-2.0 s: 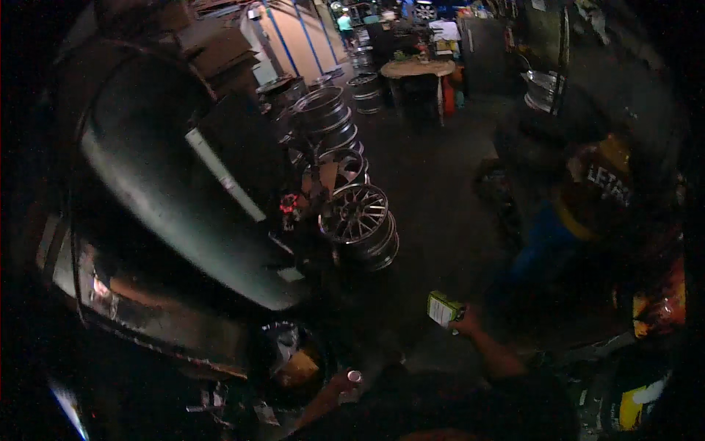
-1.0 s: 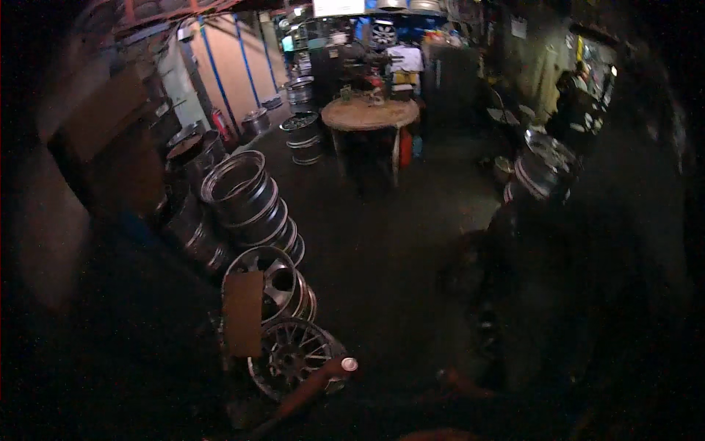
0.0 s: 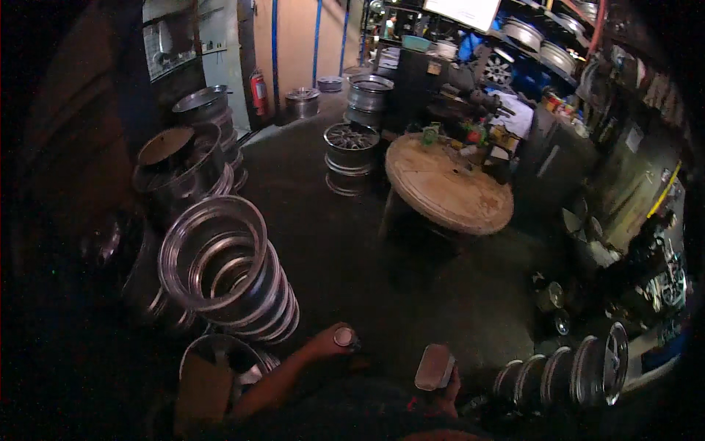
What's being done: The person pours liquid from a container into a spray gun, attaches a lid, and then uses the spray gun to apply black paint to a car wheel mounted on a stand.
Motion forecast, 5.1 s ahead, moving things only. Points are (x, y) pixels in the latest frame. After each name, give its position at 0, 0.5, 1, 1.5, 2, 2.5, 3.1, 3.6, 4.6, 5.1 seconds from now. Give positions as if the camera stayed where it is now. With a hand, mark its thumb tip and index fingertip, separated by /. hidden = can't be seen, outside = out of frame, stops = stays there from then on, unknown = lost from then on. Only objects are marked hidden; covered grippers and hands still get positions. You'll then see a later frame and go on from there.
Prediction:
small dark round can: (346, 340) (301, 200) (277, 111) (273, 103) (265, 101) (310, 58) (318, 52) (334, 50) (349, 51) (355, 51)
green rectangular tin: (435, 369) (344, 155) (333, 137) (356, 94) (331, 73) (350, 75) (353, 61) (364, 63) (379, 67) (383, 63)
left hand: (355, 353)/(353, 331) (314, 209)/(305, 194) (286, 116)/(277, 106) (268, 98)/(268, 99) (257, 97)/(262, 98) (310, 55)/(313, 56) (315, 50)/(318, 51) (336, 49)/(334, 51) (347, 66)/(346, 67) (356, 52)/(355, 52)
right hand: (461, 365)/(448, 355) (355, 158)/(351, 138) (343, 132)/(343, 130) (350, 92)/(342, 92) (331, 70)/(324, 70) (351, 72)/(348, 73) (357, 59)/(359, 58) (366, 91)/(369, 94) (382, 65)/(383, 68) (374, 71)/(378, 73)

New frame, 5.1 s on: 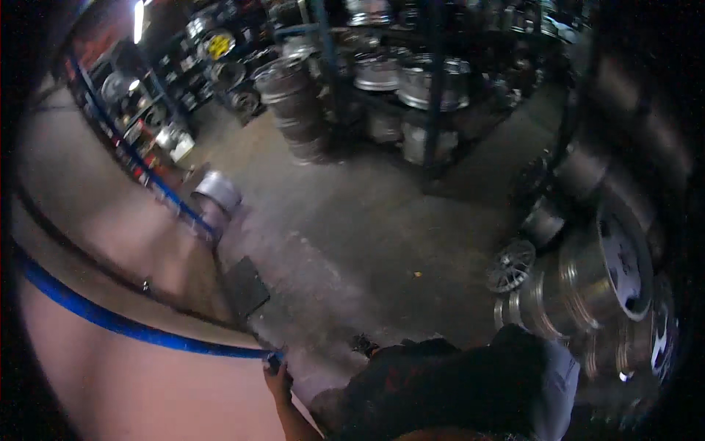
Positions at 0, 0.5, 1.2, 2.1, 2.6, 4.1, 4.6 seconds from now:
small dark round can: (273, 362) (199, 272) (163, 253) (195, 302) (177, 332) outside (189, 436)
green rectangular tin: (392, 281) (324, 227) hidden (184, 248) (148, 307) (138, 402) hidden
beige door with metal knob: (127, 226) (127, 226) (130, 240) (119, 249) stops
left hand: (285, 364)/(273, 359) (207, 268)/(198, 279) (165, 245)/(161, 271) (194, 292)/(201, 306) (175, 324)/(182, 337) (178, 433)/(188, 440) (182, 432)/(191, 433)
right hand: (453, 352)/(459, 337) (328, 230)/(334, 203) (271, 196)/(268, 187) (186, 245)/(177, 251) (151, 303)/(146, 312) (140, 398)/(138, 404) outside

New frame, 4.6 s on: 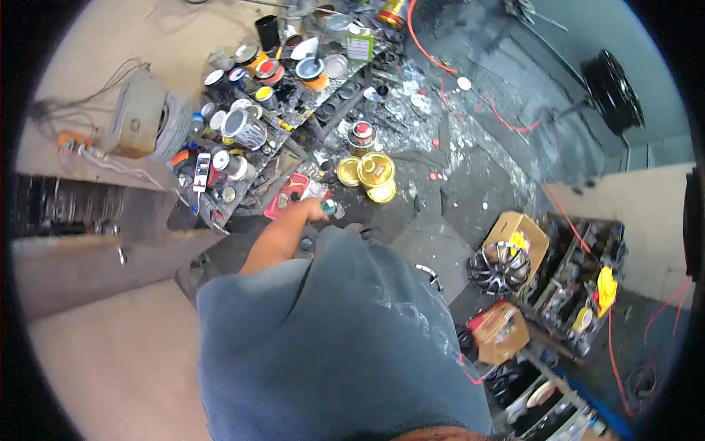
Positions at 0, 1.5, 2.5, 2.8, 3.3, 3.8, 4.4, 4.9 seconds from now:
small dark round can: (329, 207) (411, 232) (384, 199) (416, 195) (428, 144) (419, 50) (416, 75) (397, 86)
green rectangular tin: hidden (548, 138) (404, 26) (373, 12) (362, 20) (365, 12) (351, 28) (352, 27)
left hand: (326, 221)/(323, 209) (421, 236)/(413, 240) (395, 193)/(378, 204) (429, 193)/(410, 203) (439, 135)/(419, 151) (430, 55)/(404, 58) (429, 73)/(405, 83) (408, 84)/(389, 94)
right hand: (438, 326)/(458, 319) (544, 144)/(551, 130) (412, 32)/(397, 14) (379, 20)/(365, 6) (372, 30)/(356, 17) (428, 48)/(401, 43) (363, 35)/(351, 25) (365, 32)/(353, 20)

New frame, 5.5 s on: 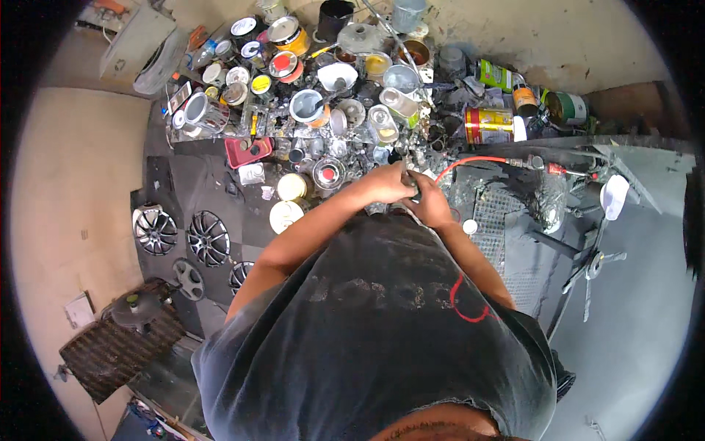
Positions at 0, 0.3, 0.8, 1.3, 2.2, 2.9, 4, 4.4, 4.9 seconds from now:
small dark round can: (411, 187) (424, 202) (405, 196) (392, 207) (361, 169) (296, 223) (326, 141) (334, 137) (336, 138)
thin metal prying tool: hidden hidden hidden hidden hidden hidden (362, 172) (330, 137) (337, 140)
left hand: (410, 194)/(407, 177) (418, 201)/(427, 191) (398, 194)/(396, 185) (388, 200)/(380, 194) (354, 191)/(355, 158) (304, 234)/(297, 211) (337, 145)/(323, 130) stops
right hand: (404, 203)/(411, 174) (416, 210)/(424, 185) (400, 210)/(400, 183) (393, 224)/(385, 206) (360, 191)/(367, 166) (400, 143)/(406, 136) (373, 183)/(370, 176) (338, 139)/(338, 135) (342, 144)/(340, 141)

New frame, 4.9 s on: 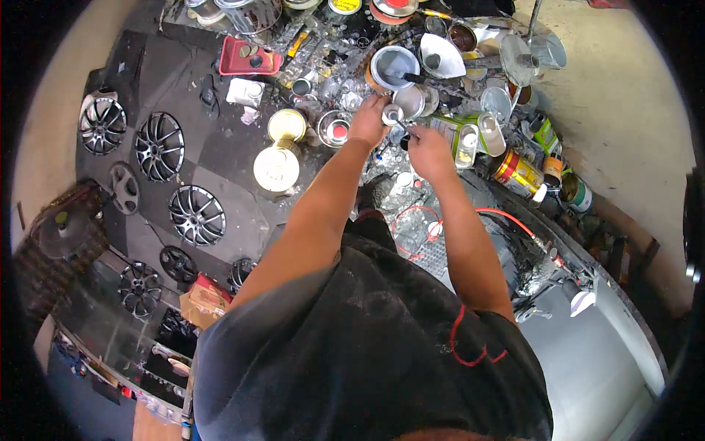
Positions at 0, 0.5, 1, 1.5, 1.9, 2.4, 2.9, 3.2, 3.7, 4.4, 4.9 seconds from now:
small dark round can: (391, 115) (386, 113) (381, 109) (370, 104) (351, 159) (326, 211) (376, 217) (382, 224) (423, 213) (380, 210) (363, 184)
thin metal prying tool: (407, 129) (405, 137) (408, 143) (402, 169) (466, 174) (465, 164) hidden hidden hidden hidden hidden
left hand: (391, 123)/(388, 100) (387, 121)/(386, 99) (381, 119)/(381, 95) (375, 118)/(374, 93) (359, 171)/(353, 147) (335, 225)/(319, 201) (380, 232)/(372, 203) (387, 238)/(379, 209) (427, 226)/(421, 200) (387, 227)/(384, 197) (371, 201)/(369, 170)
right hand: (413, 140)/(408, 131) (413, 146)/(408, 135) (409, 152)/(405, 138) (405, 179)/(404, 164) (457, 179)/(454, 174) (457, 165)/(467, 160) (447, 157)/(455, 146) (448, 159)/(463, 146) (436, 204)/(444, 188) (453, 137)/(470, 131) (484, 147)/(500, 140)

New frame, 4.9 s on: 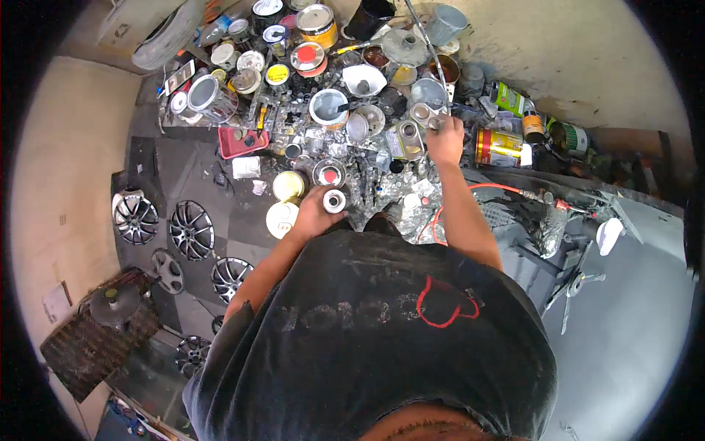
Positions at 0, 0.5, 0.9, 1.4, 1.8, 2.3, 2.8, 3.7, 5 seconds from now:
small dark round can: (334, 202) (396, 176) (430, 152) (431, 141) (431, 141) (435, 140) (385, 192) (289, 138) (290, 118)
green rectangular tin: (404, 140) (404, 140) (404, 140) (404, 140) (404, 140) (404, 140) (404, 140) (405, 138) (421, 219)
small metal cap: hidden hidden (366, 179) (340, 189) (336, 179) (341, 175) (365, 189) hidden hidden
left hand: (345, 213)/(335, 189) (401, 194)/(395, 169) (368, 179)/(367, 177) (343, 190)/(342, 190) (336, 184)/(339, 180) (348, 184)/(348, 169) (370, 195)/(371, 181) (298, 146)/(284, 130) (302, 225)/(295, 219)
right hand: (428, 132)/(439, 118) (393, 194)/(407, 169) (423, 165)/(441, 148) (430, 153)/(441, 134) (431, 154)/(440, 135) (421, 158)/(432, 143) (382, 206)/(387, 179) (399, 153)/(428, 141) (433, 234)/(445, 227)

